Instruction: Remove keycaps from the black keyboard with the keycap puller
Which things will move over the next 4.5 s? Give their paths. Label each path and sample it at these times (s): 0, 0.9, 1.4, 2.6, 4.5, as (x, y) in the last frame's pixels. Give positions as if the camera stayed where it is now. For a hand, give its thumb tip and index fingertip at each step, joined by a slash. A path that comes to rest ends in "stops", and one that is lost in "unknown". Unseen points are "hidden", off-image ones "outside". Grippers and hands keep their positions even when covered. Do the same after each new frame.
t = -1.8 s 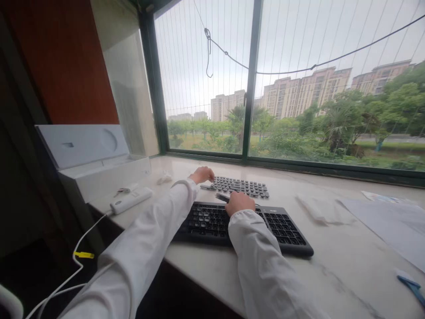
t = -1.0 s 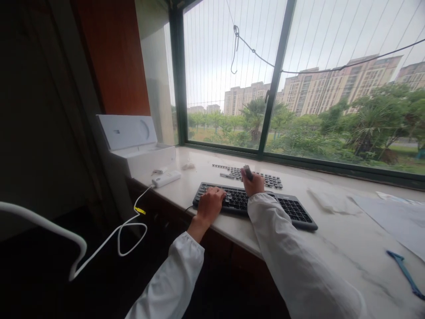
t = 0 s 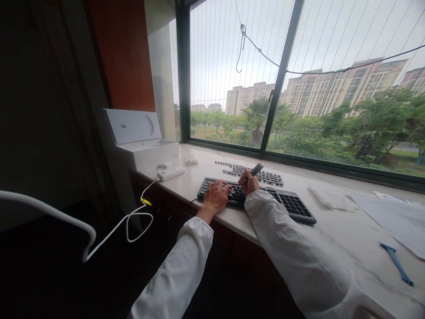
dark keycap puller: (254, 172) (253, 171) (249, 169) (243, 168) (248, 160)
right hand: (244, 167)/(247, 174) (243, 166)/(246, 178) (239, 167)/(244, 176) (234, 165)/(239, 176) (239, 160)/(241, 172)

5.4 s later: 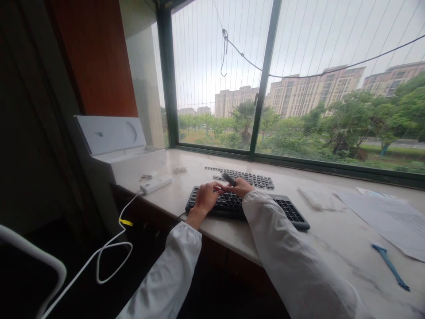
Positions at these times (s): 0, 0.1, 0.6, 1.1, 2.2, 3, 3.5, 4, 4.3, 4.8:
dark keycap puller: (230, 180) (230, 179) (242, 186) (231, 195) (229, 197) (242, 190) (237, 193) stops
small black keycap: (219, 187) (219, 186) (217, 170) hidden hidden hidden hidden hidden hidden hidden
left hand: (224, 191)/(224, 188) (223, 190)/(223, 187) (219, 174)/(217, 172) (219, 172)/(219, 171) (223, 176)/(223, 174) (222, 176)/(222, 173) (221, 173)/(221, 172) (220, 172)/(219, 170) stops
right hand: (223, 188)/(226, 191) (223, 186)/(226, 190) (247, 191)/(248, 193) (241, 198)/(241, 199) (236, 197)/(238, 199) (250, 192)/(250, 194) (245, 196)/(244, 197) stops

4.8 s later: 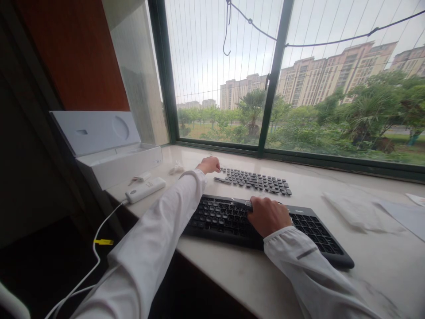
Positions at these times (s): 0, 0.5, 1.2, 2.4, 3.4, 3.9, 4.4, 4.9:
dark keycap puller: (243, 205) (244, 205) (243, 205) (242, 205) (241, 207) (241, 199) (278, 186) (257, 190)
left hand: (220, 173)/(219, 170) (221, 172)/(221, 170) (225, 177)/(226, 175) (224, 175)/(223, 173) (216, 183)/(216, 178) (220, 178)/(218, 174) (225, 214)/(226, 208) (222, 220)/(223, 219)
right hand: (255, 208)/(255, 210) (254, 210)/(254, 209) (254, 211)/(253, 209) (253, 211)/(252, 209) (253, 211)/(252, 208) (249, 200)/(250, 201) (262, 181)/(257, 193) (247, 177)/(247, 194)

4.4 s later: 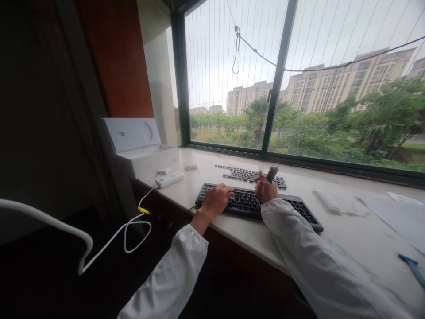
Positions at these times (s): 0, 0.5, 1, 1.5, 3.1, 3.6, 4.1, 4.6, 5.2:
dark keycap puller: (272, 175) (257, 178) (250, 178) (244, 176) hidden (241, 179) (247, 180) (252, 177) (250, 177)
right hand: (260, 171)/(257, 181) (250, 169)/(249, 182) (243, 172)/(244, 184) (234, 172)/(237, 184) unknown

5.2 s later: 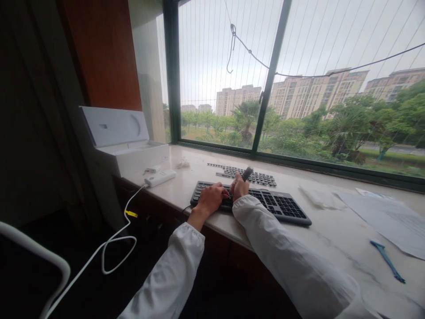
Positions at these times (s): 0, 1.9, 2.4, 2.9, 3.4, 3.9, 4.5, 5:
dark keycap puller: (246, 175) hidden (258, 169) (244, 191) (250, 186) (232, 201) (228, 206) (229, 206)
small black keycap: hidden hidden hidden (233, 188) (239, 184) (221, 165) hidden hidden
left hand: (229, 194)/(227, 195) (227, 194)/(225, 195) (226, 191)/(225, 190) (234, 190)/(236, 188) (241, 188)/(241, 184) (222, 167)/(222, 165) (222, 171)/(223, 168) (223, 173)/(224, 169)

